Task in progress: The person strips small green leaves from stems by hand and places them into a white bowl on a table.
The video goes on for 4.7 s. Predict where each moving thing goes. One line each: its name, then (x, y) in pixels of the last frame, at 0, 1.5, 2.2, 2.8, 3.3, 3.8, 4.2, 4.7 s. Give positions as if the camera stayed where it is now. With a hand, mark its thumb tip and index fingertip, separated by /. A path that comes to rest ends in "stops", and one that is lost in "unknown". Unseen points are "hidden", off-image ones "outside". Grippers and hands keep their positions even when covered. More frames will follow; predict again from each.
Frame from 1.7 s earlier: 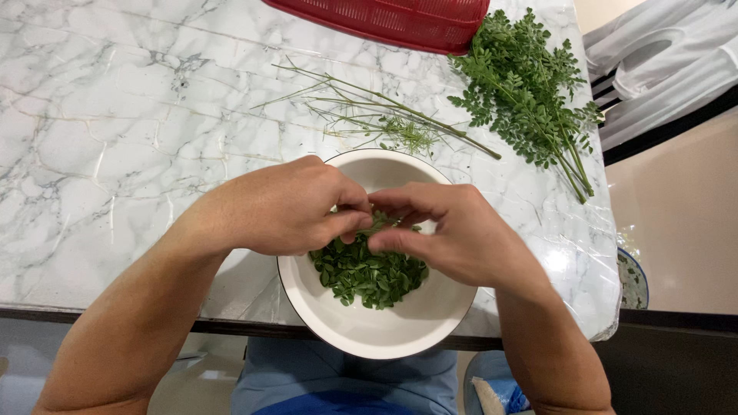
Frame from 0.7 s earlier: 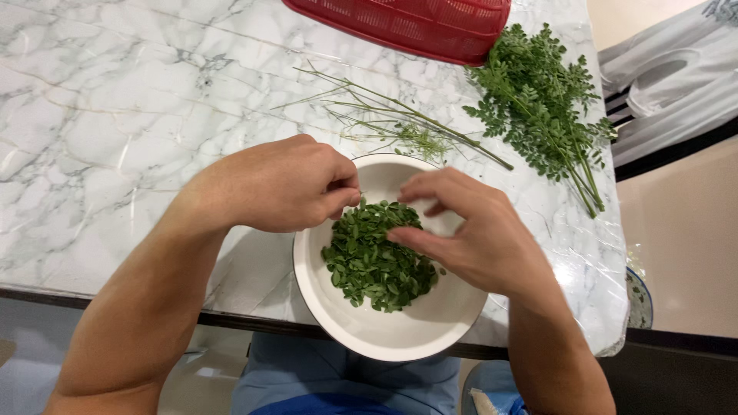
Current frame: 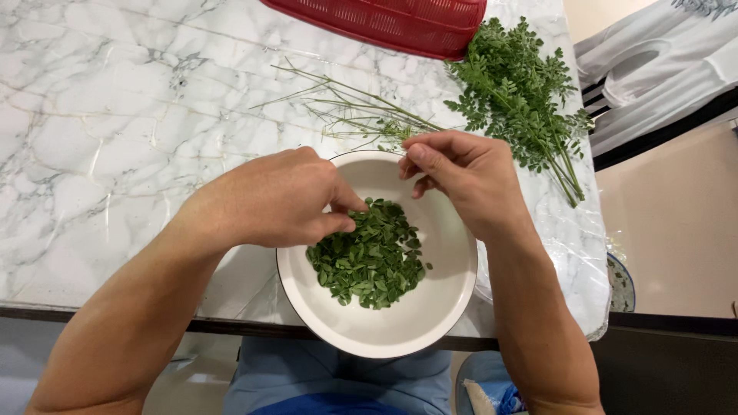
small green leaf sprig: hidden (386, 213) (391, 191) (372, 174) (377, 182) hidden hidden hidden
left hand: (352, 227)/(366, 214) (375, 234)/(372, 216) (377, 192)/(367, 207) (365, 176)/(359, 187) (366, 185)/(360, 194) (361, 202)/(363, 198) (351, 200)/(370, 201) (369, 209)/(356, 212)
right hand: (420, 151)/(409, 147) (400, 222)/(394, 211) (389, 205)/(380, 172) (410, 190)/(407, 180) (385, 192)/(385, 180) (449, 116)/(454, 117) (445, 143)/(444, 143) (390, 244)/(395, 238)

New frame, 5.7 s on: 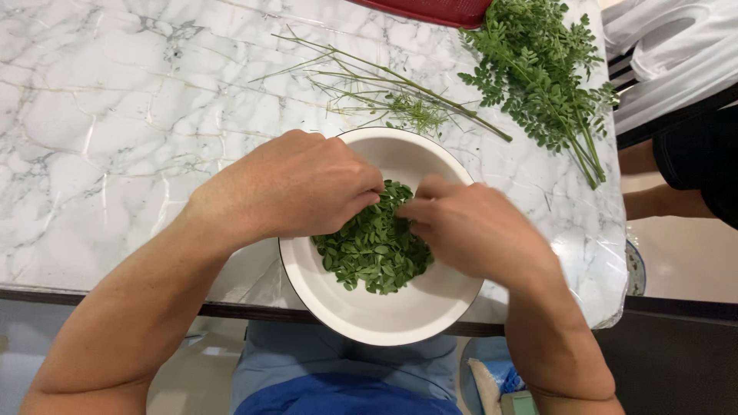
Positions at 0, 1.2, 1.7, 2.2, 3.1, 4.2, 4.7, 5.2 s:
small green leaf sprig: hidden (377, 190) (369, 197) (359, 197) hidden hidden hidden hidden
left hand: (367, 195)/(347, 201) (360, 198)/(360, 193) (364, 208)/(366, 196) (352, 203)/(351, 199) (351, 209)/(347, 206) (367, 191)/(360, 188) (376, 225)/(359, 210) (371, 199)/(365, 190)
right hand: (416, 228)/(401, 214) (425, 215)/(412, 200) (386, 202)/(369, 193) (399, 202)/(390, 192) (384, 193)/(385, 184) (415, 229)/(424, 224) (408, 218)/(413, 207) (386, 206)/(383, 181)

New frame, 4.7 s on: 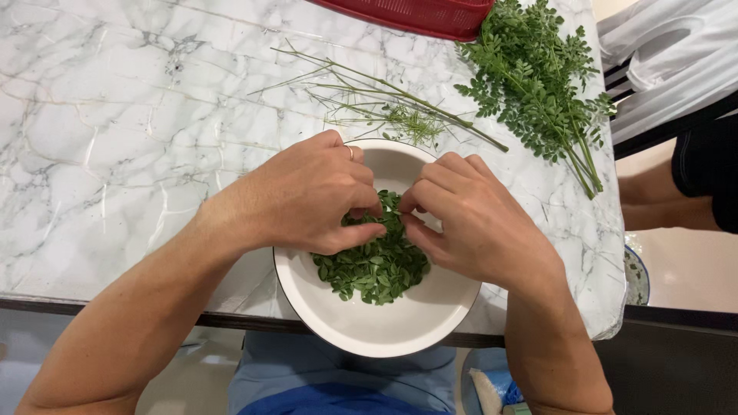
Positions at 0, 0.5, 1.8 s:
left hand: (377, 235)/(360, 220) (372, 210)/(366, 202) (361, 213)/(353, 208)
right hand: (408, 228)/(413, 217) (386, 217)/(384, 192) (420, 146)/(421, 138)

